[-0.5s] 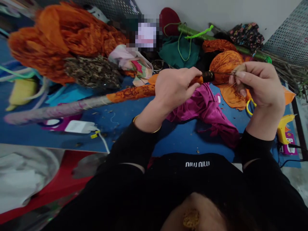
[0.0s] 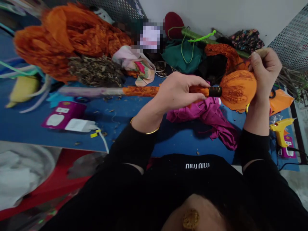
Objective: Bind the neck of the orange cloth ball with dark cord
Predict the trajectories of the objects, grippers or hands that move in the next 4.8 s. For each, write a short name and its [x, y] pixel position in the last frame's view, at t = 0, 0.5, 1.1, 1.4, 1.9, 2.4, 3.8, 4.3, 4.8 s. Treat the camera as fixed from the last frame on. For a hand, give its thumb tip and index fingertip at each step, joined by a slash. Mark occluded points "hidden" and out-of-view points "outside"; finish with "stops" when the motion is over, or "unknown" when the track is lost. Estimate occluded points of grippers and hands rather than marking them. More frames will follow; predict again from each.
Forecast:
stick with orange cloth ball: [156, 92] [164, 86] [165, 94] [160, 94] [162, 96] [159, 98] [153, 95] [164, 93] [164, 93]
dark cord: [217, 90] [208, 69] [208, 74] [210, 76] [207, 79] [212, 83] [214, 79] [209, 74] [204, 68]
left hand: [202, 94]/[206, 88] [197, 78]/[199, 70] [200, 82]/[203, 72] [200, 83]/[205, 76] [201, 84]/[205, 79] [203, 91]/[205, 88] [201, 87]/[205, 79] [202, 88]/[207, 80] unknown
right hand: [247, 51]/[247, 63] [209, 82]/[208, 82] [216, 84]/[211, 95] [212, 78]/[212, 95] [210, 86]/[204, 100] [218, 78]/[212, 89] [235, 85]/[242, 94] unknown

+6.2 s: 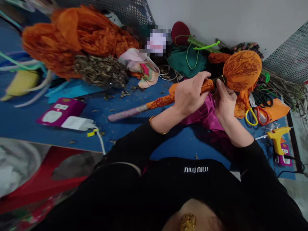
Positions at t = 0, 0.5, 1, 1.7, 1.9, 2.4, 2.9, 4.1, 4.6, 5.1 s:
stick with orange cloth ball: [173, 98] [180, 95] [183, 94] [177, 95] [173, 96] [163, 96] [158, 100] [157, 102] [152, 94] [157, 95]
dark cord: [219, 81] [219, 81] [216, 81] [211, 84] [210, 81] [209, 81] [211, 92] [216, 89] [214, 96] [212, 80]
left hand: [206, 90]/[209, 76] [198, 90]/[193, 70] [209, 93]/[208, 91] [203, 94]/[200, 92] [200, 90]/[200, 81] [199, 88]/[202, 75] [200, 97]/[204, 92] [203, 98]/[206, 97] [201, 99]/[207, 91] [198, 90]/[204, 77]
right hand: [218, 78]/[220, 93] [218, 77]/[218, 92] [213, 77]/[212, 79] [209, 80]/[209, 81] [210, 78]/[210, 87] [205, 97]/[204, 104] [218, 82]/[211, 89] [214, 80]/[209, 86] [240, 72]/[241, 80] [201, 88]/[199, 95]

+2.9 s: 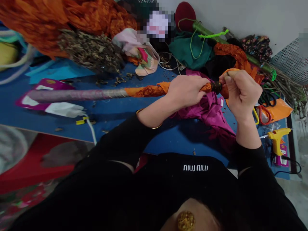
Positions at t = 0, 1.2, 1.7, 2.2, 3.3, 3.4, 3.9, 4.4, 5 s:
stick with orange cloth ball: [156, 90] [156, 93] [151, 83] [157, 84] [164, 90] [162, 90] [160, 93] [157, 95] [154, 92]
dark cord: [217, 85] [221, 83] [217, 91] [217, 73] [214, 76] [213, 74] [218, 82] [219, 84] [223, 88]
left hand: [202, 91]/[207, 86] [205, 92]/[209, 91] [204, 93]/[211, 85] [201, 82]/[210, 69] [203, 81]/[206, 75] [202, 81]/[204, 75] [206, 88]/[207, 86] [205, 94]/[206, 89] [204, 91]/[209, 87]
right hand: [227, 75]/[217, 82] [220, 73]/[213, 79] [248, 68]/[248, 76] [204, 81]/[202, 89] [213, 86]/[206, 99] [214, 90]/[207, 99] [227, 84]/[217, 92] [222, 75]/[215, 88] [240, 67]/[227, 81]

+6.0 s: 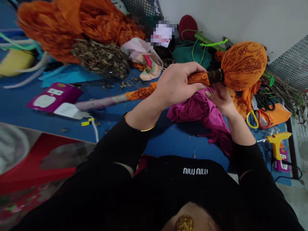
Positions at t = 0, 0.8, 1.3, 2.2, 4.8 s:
stick with orange cloth ball: [161, 89] [165, 95] [164, 96] [161, 100] [167, 96]
dark cord: [216, 90] [216, 81] [214, 80] [218, 88] [218, 82]
left hand: [200, 85]/[204, 75] [204, 88]/[204, 79] [201, 86]/[202, 80] [205, 97]/[206, 93] [206, 89]/[207, 76]

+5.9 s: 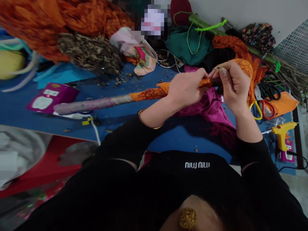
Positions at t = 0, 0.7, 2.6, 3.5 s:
stick with orange cloth ball: [158, 93] [159, 96] [157, 80] [162, 89]
dark cord: [217, 78] [220, 76] [213, 66] [217, 68]
left hand: [206, 87]/[206, 80] [207, 86]/[212, 82] [197, 76]/[201, 65] [203, 78]/[204, 69]
right hand: [221, 67]/[211, 79] [222, 61]/[220, 78] [215, 71]/[215, 74] [223, 63]/[215, 86]

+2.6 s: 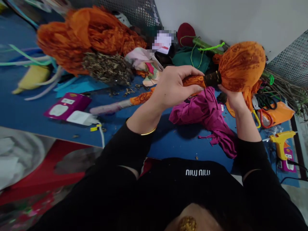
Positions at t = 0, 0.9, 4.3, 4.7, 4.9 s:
stick with orange cloth ball: [164, 92] [167, 99] [160, 101] [163, 103] [163, 106]
dark cord: [213, 79] [216, 82] [209, 81] [209, 89] [208, 94]
left hand: [199, 88]/[202, 79] [204, 90]/[205, 82] [197, 91]/[198, 80] [197, 94]/[199, 90] [199, 100]/[202, 96]
right hand: [215, 83]/[215, 86] [221, 79]/[215, 97] [210, 86]/[204, 96] [199, 106]/[198, 111] [207, 99]/[204, 107]

